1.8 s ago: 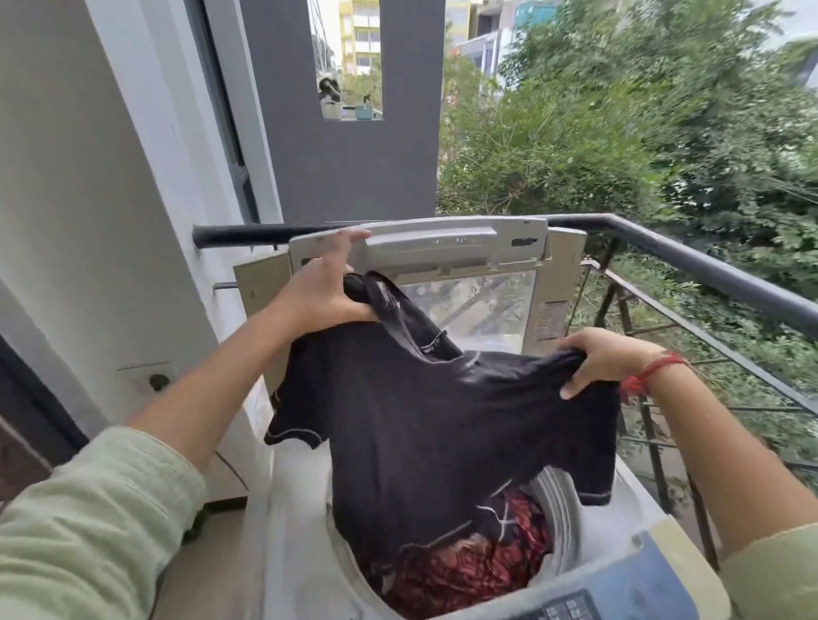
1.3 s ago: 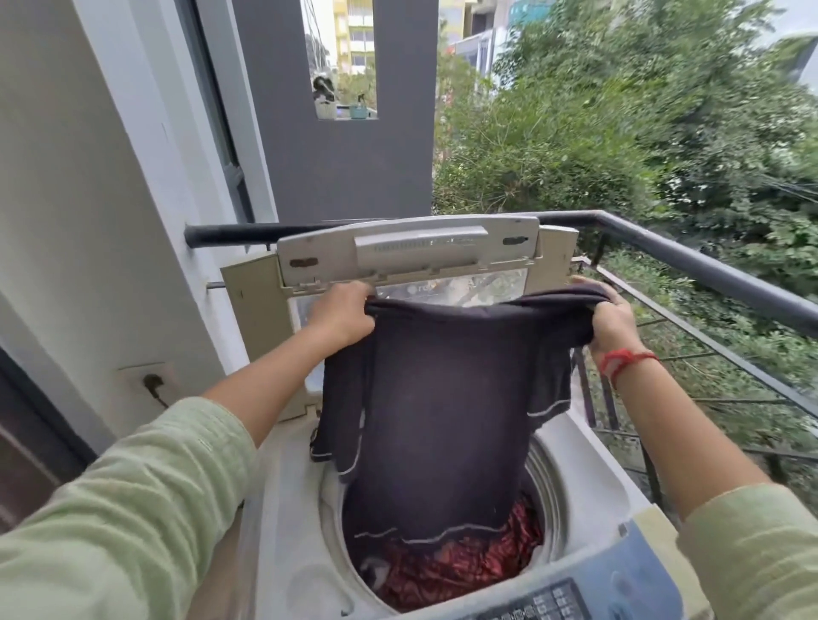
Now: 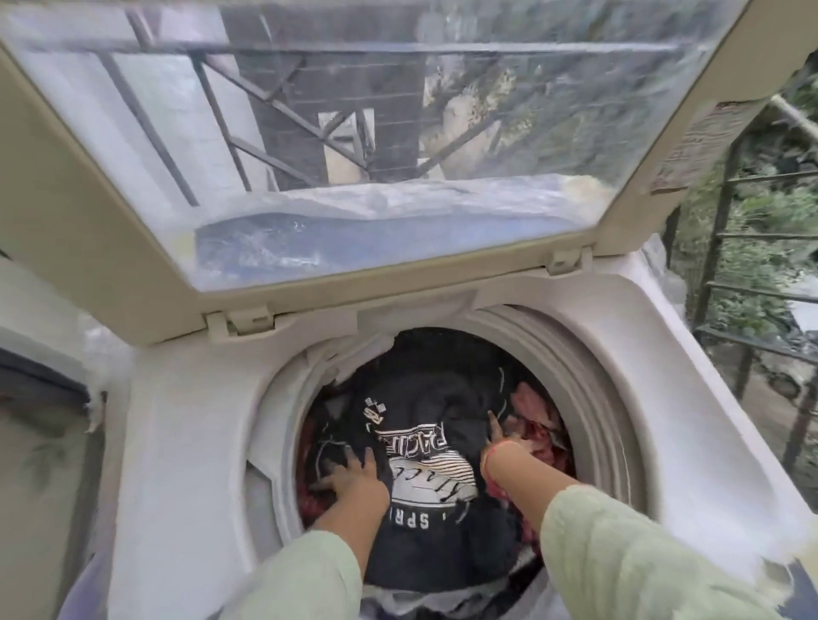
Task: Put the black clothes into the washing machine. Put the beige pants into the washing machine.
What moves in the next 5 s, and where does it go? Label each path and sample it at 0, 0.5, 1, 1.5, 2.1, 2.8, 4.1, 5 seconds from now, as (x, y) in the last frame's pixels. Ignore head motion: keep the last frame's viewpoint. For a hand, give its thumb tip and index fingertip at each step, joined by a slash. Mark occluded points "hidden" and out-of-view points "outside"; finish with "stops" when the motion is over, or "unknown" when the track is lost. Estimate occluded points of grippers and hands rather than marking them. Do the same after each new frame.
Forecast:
black printed T-shirt: (424, 467) (433, 582) stops
beige pants: hidden hidden (214, 584) (214, 584) (176, 590) outside (580, 494) (360, 591)
left hand: (365, 507)/(362, 442) (407, 497)/(386, 448) outside outside outside outside unknown
right hand: (486, 465)/(487, 424) (472, 439)/(476, 408) outside outside (151, 605)/(145, 600) unknown

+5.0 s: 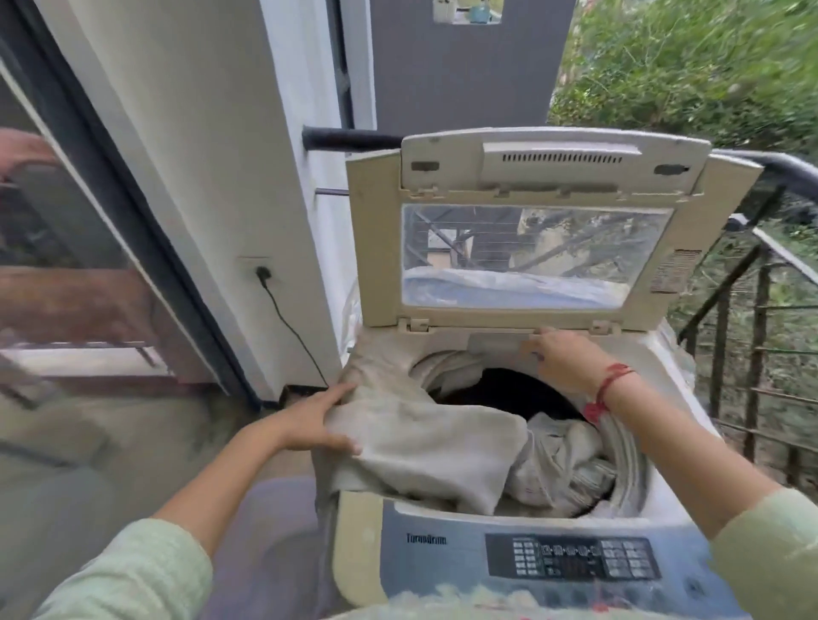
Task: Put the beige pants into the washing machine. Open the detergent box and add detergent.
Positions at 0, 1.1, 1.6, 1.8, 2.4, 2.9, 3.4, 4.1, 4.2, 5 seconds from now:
beige pants: (460, 454) (430, 416) (502, 427) (508, 425) (491, 473) (487, 463) (496, 476) stops
left hand: (363, 450)/(359, 386) (339, 382)/(355, 365) (433, 419)/(441, 414) (472, 443)/(461, 434) (485, 511)/(468, 429) (486, 488)/(468, 421) (460, 403)/(454, 387) (367, 445)/(373, 440) (327, 456)/(330, 450) (362, 376)/(368, 371)
right hand: (530, 356)/(523, 353) (470, 377)/(460, 372) (590, 464)/(562, 431) (577, 426)/(560, 413) (504, 485)/(503, 437) (524, 480)/(506, 417) (520, 422)/(513, 401) (509, 423)/(499, 421) (484, 426)/(473, 423) (498, 370)/(490, 367)

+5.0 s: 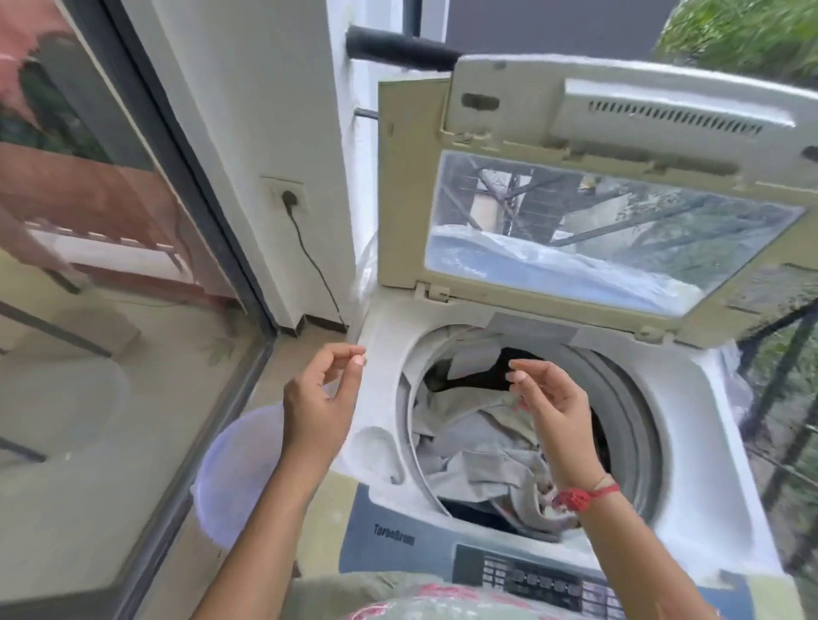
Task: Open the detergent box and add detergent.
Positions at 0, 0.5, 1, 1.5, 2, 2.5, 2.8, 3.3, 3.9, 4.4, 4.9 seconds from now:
left hand: (357, 357)/(365, 352) (499, 354)/(499, 349) (510, 315)/(526, 335) (530, 350)/(531, 360) (530, 355)/(521, 364) (456, 397)/(461, 395) (374, 460)/(386, 458) outside unknown
right hand: (516, 375)/(507, 370) (556, 352)/(553, 351) (547, 333)/(538, 337) (543, 369)/(546, 365) (550, 369)/(537, 371) (555, 402)/(543, 400) (529, 431)/(520, 429) outside unknown

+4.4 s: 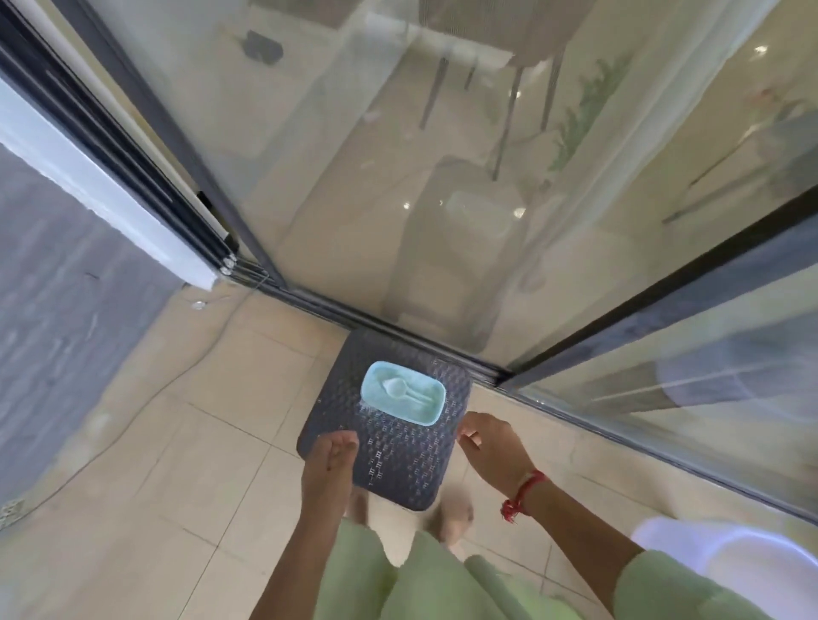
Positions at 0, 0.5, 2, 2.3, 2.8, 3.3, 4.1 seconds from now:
pale green detergent scoop: (403, 390) (396, 385) (394, 391) (403, 390) (489, 450) outside hidden
left hand: (354, 437)/(357, 435) (347, 393)/(349, 391) (348, 390)/(356, 379) (335, 391)/(345, 380) (373, 381)/(381, 367) outside unknown
right hand: (464, 432)/(456, 433) (401, 390)/(404, 375) (396, 399)/(404, 394) (405, 400)/(412, 393) (488, 460)/(487, 451) outside unknown

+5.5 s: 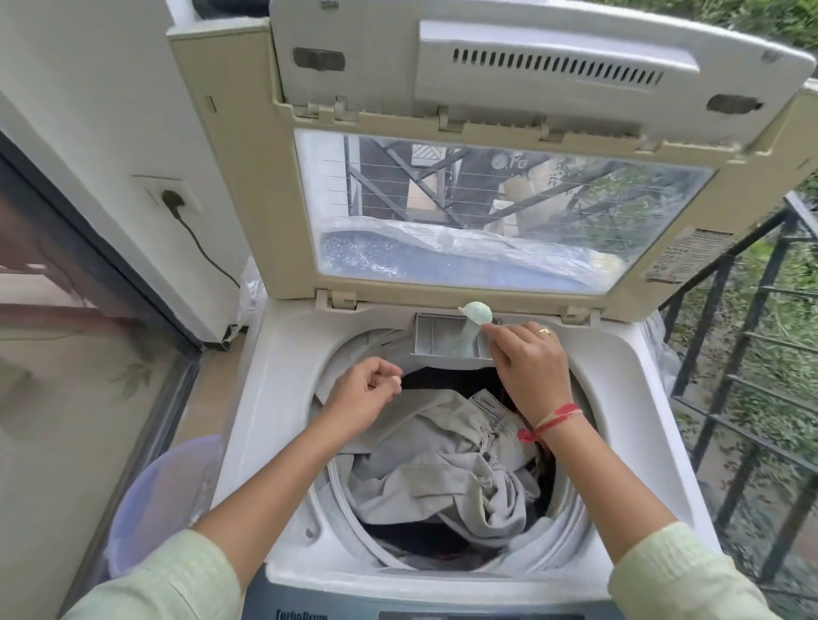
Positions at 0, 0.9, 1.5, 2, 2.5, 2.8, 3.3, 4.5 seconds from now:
grey detergent drawer: (452, 339) (452, 339) (452, 339) (456, 330) (457, 321) (456, 328) stops
pale green detergent scoop: (481, 320) (530, 348) (526, 366) (523, 351) (514, 329) (514, 338) (375, 513) hidden
left hand: (400, 381)/(405, 378) (397, 385)/(404, 382) (410, 344)/(414, 349) (396, 313)/(394, 326) (399, 297)/(418, 317) (398, 305)/(408, 321) (180, 585)/(192, 578) unknown
right hand: (496, 332)/(489, 329) (521, 355)/(534, 349) (513, 360)/(511, 364) (504, 357)/(502, 352) (499, 335)/(501, 331) (502, 347)/(497, 340) (378, 546)/(383, 537) unknown

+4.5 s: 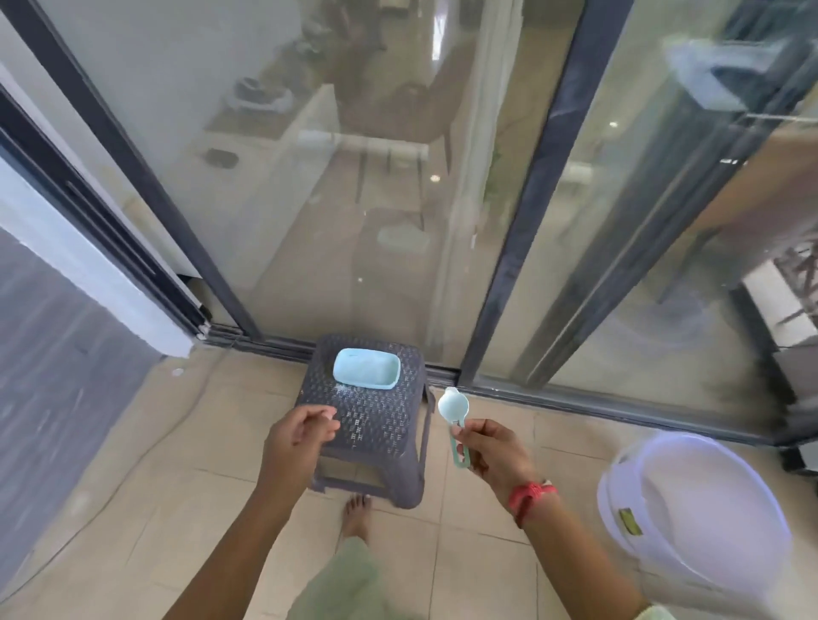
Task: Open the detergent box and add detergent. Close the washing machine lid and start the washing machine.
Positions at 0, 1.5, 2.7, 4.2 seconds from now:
pale green detergent scoop: (455, 419) (362, 373) hidden hidden
left hand: (328, 417)/(337, 415) (284, 385)/(290, 384) outside unknown
right hand: (450, 432)/(459, 432) (370, 367)/(379, 361) outside unknown

